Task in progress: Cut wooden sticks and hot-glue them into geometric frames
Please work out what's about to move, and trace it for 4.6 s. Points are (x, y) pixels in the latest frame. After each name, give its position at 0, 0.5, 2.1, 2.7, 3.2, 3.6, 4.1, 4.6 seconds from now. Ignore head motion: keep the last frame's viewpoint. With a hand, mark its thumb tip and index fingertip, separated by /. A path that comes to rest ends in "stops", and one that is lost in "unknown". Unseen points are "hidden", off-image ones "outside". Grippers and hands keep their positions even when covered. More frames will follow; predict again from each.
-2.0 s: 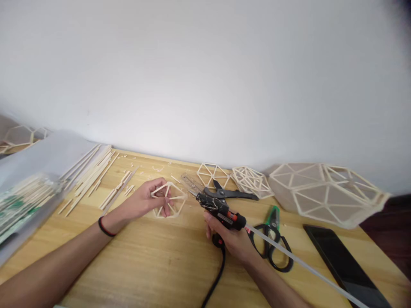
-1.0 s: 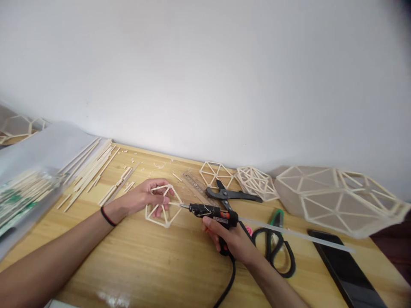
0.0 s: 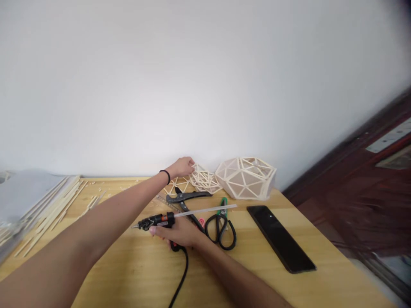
black hot glue gun: (160, 222) (157, 224) (106, 226) (104, 217) stops
short bundle of wooden sticks (length guide): hidden hidden hidden (54, 216) (72, 225) (118, 219) (123, 213) (102, 198)
thin wooden stick: hidden hidden hidden hidden (102, 198) (145, 199) (154, 186) (151, 195)
left hand: (202, 166)/(200, 163) (132, 160)/(137, 160) (49, 225)/(33, 230) (55, 223)/(47, 230) (81, 236)/(72, 241) (128, 225)/(130, 231) (129, 218)/(136, 220) (112, 195)/(111, 192)
right hand: (149, 230)/(161, 238) (148, 239)/(156, 235) (124, 233)/(123, 224) (128, 230)/(127, 226) (114, 238)/(119, 231) (128, 215)/(135, 222) (136, 195)/(142, 199) (131, 197)/(138, 202)

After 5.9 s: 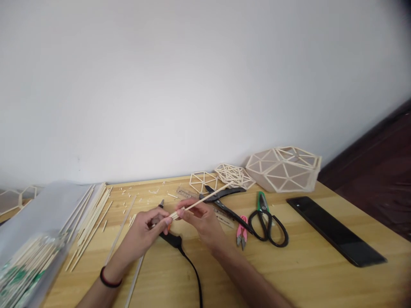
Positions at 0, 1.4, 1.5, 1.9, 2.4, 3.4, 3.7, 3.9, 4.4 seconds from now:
black and grey cutting pliers: (218, 194) (218, 194) (218, 194) (216, 197) (194, 208) (207, 219) (195, 229) (190, 231) (226, 233)
short bundle of wooden sticks (length guide): (171, 217) (164, 207) (160, 206) (159, 206) (168, 218) (165, 266) (173, 260) (172, 262) (174, 255)
thin wooden stick: (202, 199) (181, 181) (176, 179) (172, 177) (188, 187) (201, 203) (193, 204) (188, 207) (192, 206)
left hand: (172, 219)/(171, 227) (160, 213)/(165, 223) (158, 210)/(164, 218) (158, 210)/(160, 223) (167, 221)/(171, 231) (185, 234)/(182, 223) (180, 240)/(182, 213) (179, 247)/(184, 219) (197, 240)/(198, 222)
right hand: (176, 212)/(178, 208) (222, 215)/(219, 192) (222, 215)/(220, 194) (230, 208)/(224, 198) (197, 217)/(191, 209) (210, 226)/(216, 232) (199, 237)/(205, 241) (195, 242)/(200, 244) (220, 242)/(226, 250)

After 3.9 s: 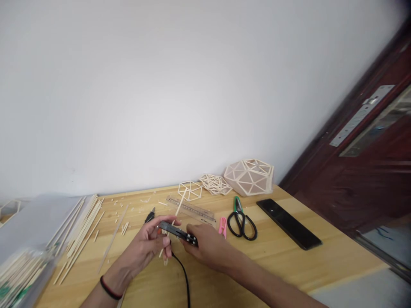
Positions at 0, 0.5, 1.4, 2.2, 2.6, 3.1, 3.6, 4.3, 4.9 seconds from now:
black and grey cutting pliers: (180, 233) (208, 230) (224, 209) (191, 193) (199, 197) (195, 206) (195, 207) (180, 209) (169, 217)
short bundle of wooden sticks (length guide): (165, 254) (166, 252) (165, 247) (168, 220) (169, 223) (168, 225) (168, 224) (158, 212) (156, 223)
thin wooden stick: (179, 208) (181, 209) (210, 220) (179, 206) (182, 209) (179, 212) (178, 212) (165, 199) (172, 204)
left hand: (171, 240)/(175, 219) (186, 237)/(187, 223) (174, 215)/(173, 217) (173, 220)/(174, 218) (175, 226)/(177, 220) (175, 221)/(178, 222) (173, 219)/(179, 219) (160, 212)/(160, 215) (165, 217)/(163, 223)
right hand: (185, 241)/(189, 244) (205, 238)/(210, 245) (214, 206)/(213, 213) (178, 199)/(181, 203) (180, 202)/(185, 209) (174, 211)/(178, 217) (174, 212)/(177, 217) (186, 211)/(178, 201) (182, 219)/(176, 215)

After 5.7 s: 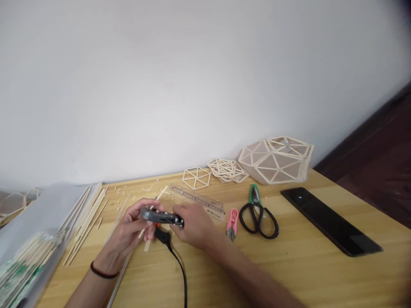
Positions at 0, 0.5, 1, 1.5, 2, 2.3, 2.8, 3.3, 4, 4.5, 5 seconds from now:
black and grey cutting pliers: (163, 217) (190, 187) (224, 170) (217, 172) (219, 172) (220, 171) (214, 172) (194, 182) (194, 182) (188, 188) (179, 189)
short bundle of wooden sticks (length guide): (148, 242) (152, 245) (151, 245) (148, 238) (148, 240) (152, 237) (161, 231) (167, 225) (169, 221) (167, 222) (163, 201)
thin wooden stick: (159, 197) (172, 197) hidden hidden hidden hidden hidden hidden hidden hidden hidden
left hand: (154, 220)/(157, 204) (181, 217)/(184, 217) (191, 208)/(197, 207) (161, 206)/(164, 198) (166, 206)/(165, 203) (166, 210)/(172, 207) (177, 212)/(176, 205) (181, 210)/(181, 203) (181, 216)/(183, 194) (179, 201)/(181, 193) (169, 201)/(171, 204)
right hand: (172, 223)/(175, 225) (178, 196)/(177, 204) (207, 170)/(205, 177) (201, 174)/(201, 181) (203, 174)/(202, 179) (204, 174)/(204, 178) (198, 177)/(198, 181) (181, 194)/(182, 196) (180, 195)/(183, 199) (177, 198)/(178, 197) (185, 199)/(179, 189)

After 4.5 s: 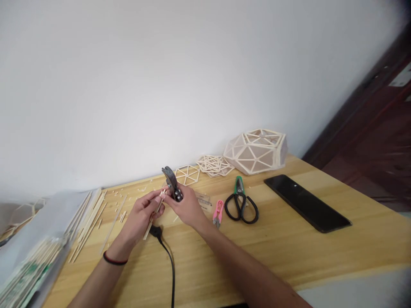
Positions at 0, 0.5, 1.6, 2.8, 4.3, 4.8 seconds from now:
black and grey cutting pliers: (173, 185) (167, 187) (159, 194) (195, 169) (191, 174) (188, 177)
short bundle of wooden sticks (length guide): (154, 216) (150, 197) (146, 208) (164, 195) (97, 214) hidden
left hand: (163, 196)/(168, 190) (153, 196)/(158, 200) (151, 199)/(154, 203) (167, 197)/(164, 201) (108, 217)/(99, 223) (91, 227)/(82, 233)
right hand: (163, 194)/(164, 194) (172, 195)/(166, 187) (168, 200)/(164, 196) (185, 173)/(188, 186) (180, 177)/(184, 189) (176, 181)/(182, 195)

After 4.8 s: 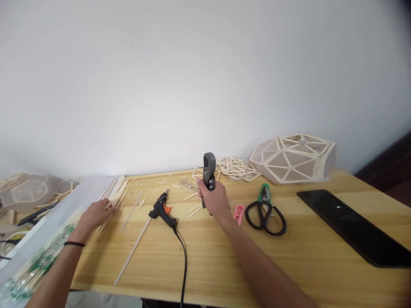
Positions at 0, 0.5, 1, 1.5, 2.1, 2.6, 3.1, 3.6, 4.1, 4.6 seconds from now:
black and grey cutting pliers: (209, 175) (207, 174) (205, 173) (200, 174) (212, 171) (205, 173) (193, 185) (175, 201) (190, 231) (186, 234)
short bundle of wooden sticks (length guide): hidden hidden hidden (173, 194) (177, 198) (175, 204) (164, 217) (153, 227) (159, 227) (162, 236)
thin wooden stick: hidden (118, 197) (145, 194) (187, 190) (190, 184) (186, 190) (175, 201) (163, 207) (179, 195) (193, 207)
right hand: (197, 177)/(201, 191) (196, 177)/(200, 191) (191, 179)/(193, 189) (185, 183)/(187, 187) (195, 175)/(196, 178) (188, 180)/(189, 182) (176, 192)/(180, 196) (162, 213)/(168, 219) (201, 239)/(182, 223) (203, 243)/(180, 219)

